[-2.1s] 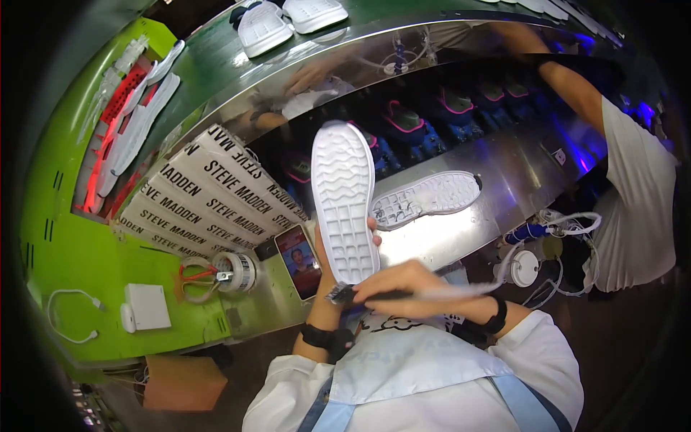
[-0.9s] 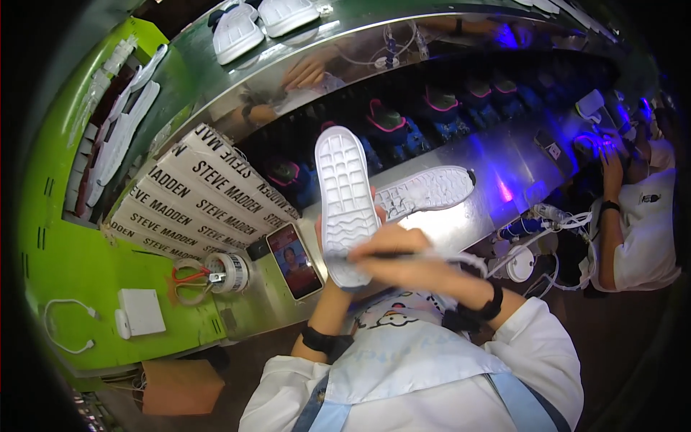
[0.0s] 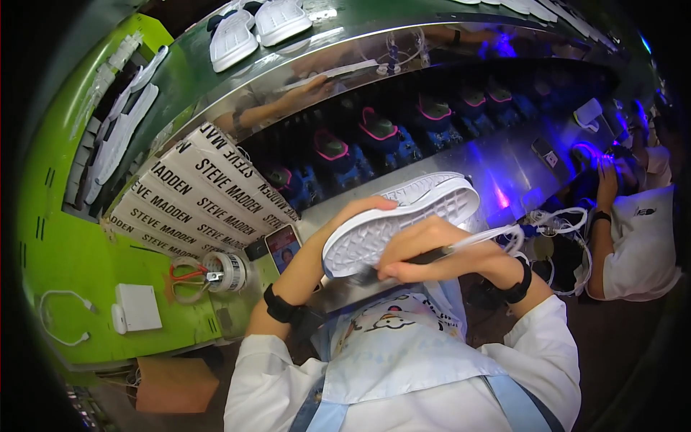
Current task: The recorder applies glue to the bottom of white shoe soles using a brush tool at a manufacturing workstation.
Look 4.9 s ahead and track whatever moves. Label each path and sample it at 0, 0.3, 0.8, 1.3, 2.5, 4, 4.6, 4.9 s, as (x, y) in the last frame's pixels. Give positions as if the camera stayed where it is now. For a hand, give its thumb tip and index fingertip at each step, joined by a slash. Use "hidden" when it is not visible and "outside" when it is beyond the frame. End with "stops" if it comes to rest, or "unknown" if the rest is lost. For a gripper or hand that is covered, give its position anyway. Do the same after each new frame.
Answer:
black glue brush with tube: (412, 260) (459, 207) (444, 211) (444, 204) (400, 278) (378, 249) (419, 255) (463, 225)
white shoe sole: (397, 225) (372, 217) (120, 137) stops
white shoe sole: (232, 41) (232, 41) (232, 41) (324, 204) (390, 243) (362, 183) (386, 223) (369, 219)
left hand: (379, 203)/(394, 214) (351, 198)/(381, 212) (217, 56)/(193, 70) (316, 225)/(312, 203) (375, 218)/(389, 223) (322, 193)/(368, 181) (374, 213)/(383, 210) (362, 198)/(380, 209)
right hand: (395, 278)/(385, 275) (453, 208)/(442, 209) (437, 231)/(439, 210) (451, 219)/(443, 195) (395, 297)/(375, 294) (366, 264)/(358, 268) (401, 266)/(397, 269) (445, 226)/(437, 226)

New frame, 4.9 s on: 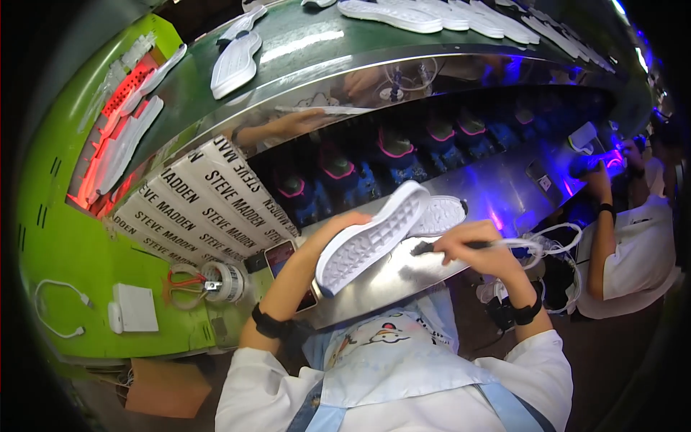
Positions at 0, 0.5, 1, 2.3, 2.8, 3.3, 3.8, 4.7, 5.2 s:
black glue brush with tube: (459, 246) (443, 224) (410, 272) (420, 247) (376, 260) (388, 284) (420, 278) (460, 234) (450, 202)
white shoe sole: (373, 238) (144, 134) stops
white shoe sole: (235, 63) (233, 64) (313, 226) (367, 236) (347, 228) (377, 216) (388, 247) (143, 134) (143, 134)
white shoe sole: (389, 15) (389, 15) (389, 15) (389, 15) (389, 15) (389, 15) (389, 15) (389, 15) (334, 22)
left hand: (366, 218)/(382, 230) (210, 71)/(217, 76) (280, 250)/(311, 218) (326, 218)/(370, 208) (321, 226)/(348, 204) (345, 210)/(386, 210) (379, 226)/(387, 237) (364, 25)/(333, 35) (341, 24)/(318, 30)
right hand: (443, 246)/(435, 246) (437, 241)/(438, 222) (418, 282)/(408, 268) (418, 265)/(407, 253) (362, 282)/(354, 269) (376, 292)/(370, 293) (401, 288)/(399, 288) (451, 250)/(457, 229) (451, 209)/(450, 192)

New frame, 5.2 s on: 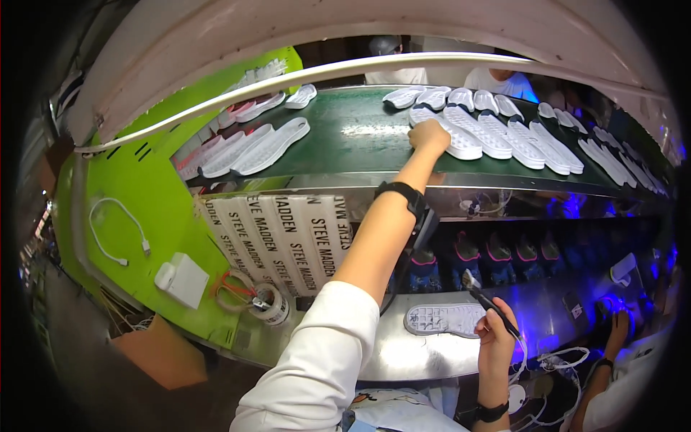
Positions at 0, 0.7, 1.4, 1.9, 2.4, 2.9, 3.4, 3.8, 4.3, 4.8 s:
black glue brush with tube: (491, 307) (402, 360) (422, 373) (471, 340) (396, 368) (413, 355) (443, 344) (445, 358) (470, 337) (491, 331)
white shoe sole: (450, 134) (397, 332) (431, 345) (419, 340) (390, 316) (406, 288) (441, 301) (438, 324) (417, 260) (282, 147)
white shoe sole: (479, 132) (479, 132) (479, 132) (479, 132) (479, 132) (479, 132) (479, 132) (479, 132) (479, 132) (428, 127)
left hand: (449, 129)/(430, 127) (369, 320)/(401, 324) (426, 320)/(435, 332) (403, 303)/(424, 314) (375, 308)/(414, 305) (388, 277)/(425, 274) (423, 286)/(446, 302) (435, 325)/(448, 315) (421, 255)/(434, 262) (424, 126)/(408, 125)
right hand: (490, 312)/(494, 298) (394, 362)/(394, 351) (416, 383)/(403, 375) (461, 354)/(457, 337) (388, 372)/(383, 362) (407, 354)/(397, 357) (422, 350)/(413, 350) (434, 364)/(429, 361) (478, 336)/(467, 330) (482, 341)/(487, 324)

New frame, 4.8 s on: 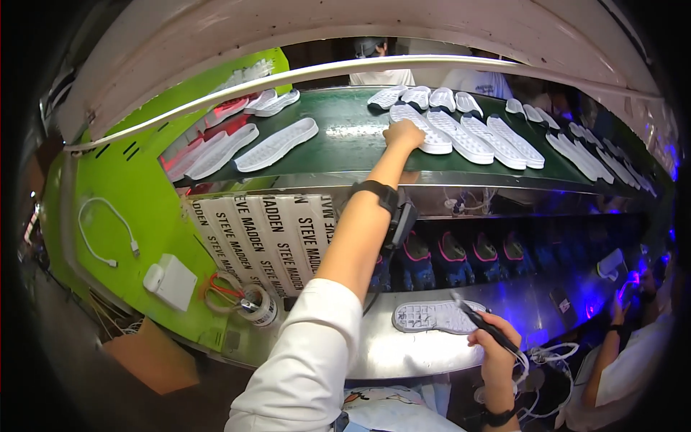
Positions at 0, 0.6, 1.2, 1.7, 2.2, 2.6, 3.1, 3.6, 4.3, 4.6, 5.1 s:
black glue brush with tube: (486, 325) (445, 318) (419, 359) (459, 364) (404, 348) (419, 346) (437, 356) (487, 352) (490, 330) (510, 326) (464, 313)
white shoe sole: (423, 130) (405, 328) (424, 306) (403, 339) (395, 305) (410, 287) (441, 314) (431, 322) (293, 132) stops
white shoe sole: (459, 137) (459, 137) (459, 137) (459, 137) (459, 137) (459, 137) (459, 137) (459, 137) (421, 131) (409, 268) (426, 322)
left hand: (419, 128)/(403, 128) (374, 323)/(410, 327) (395, 299)/(424, 310) (415, 315)/(417, 334) (375, 303)/(414, 298) (389, 285)/(427, 287) (423, 291)/(443, 309) (433, 308)/(434, 323) (424, 131)/(411, 128) (366, 275)/(401, 262) (400, 316)/(426, 319)
right hand: (477, 335)/(482, 318) (439, 321)/(438, 308) (411, 368)/(398, 360) (448, 372)/(440, 367) (393, 356)/(389, 343) (404, 349)/(398, 347) (424, 358)/(418, 353) (472, 352)/(468, 348) (483, 338)/(491, 324) (504, 337)/(507, 321) (457, 317)/(458, 303)

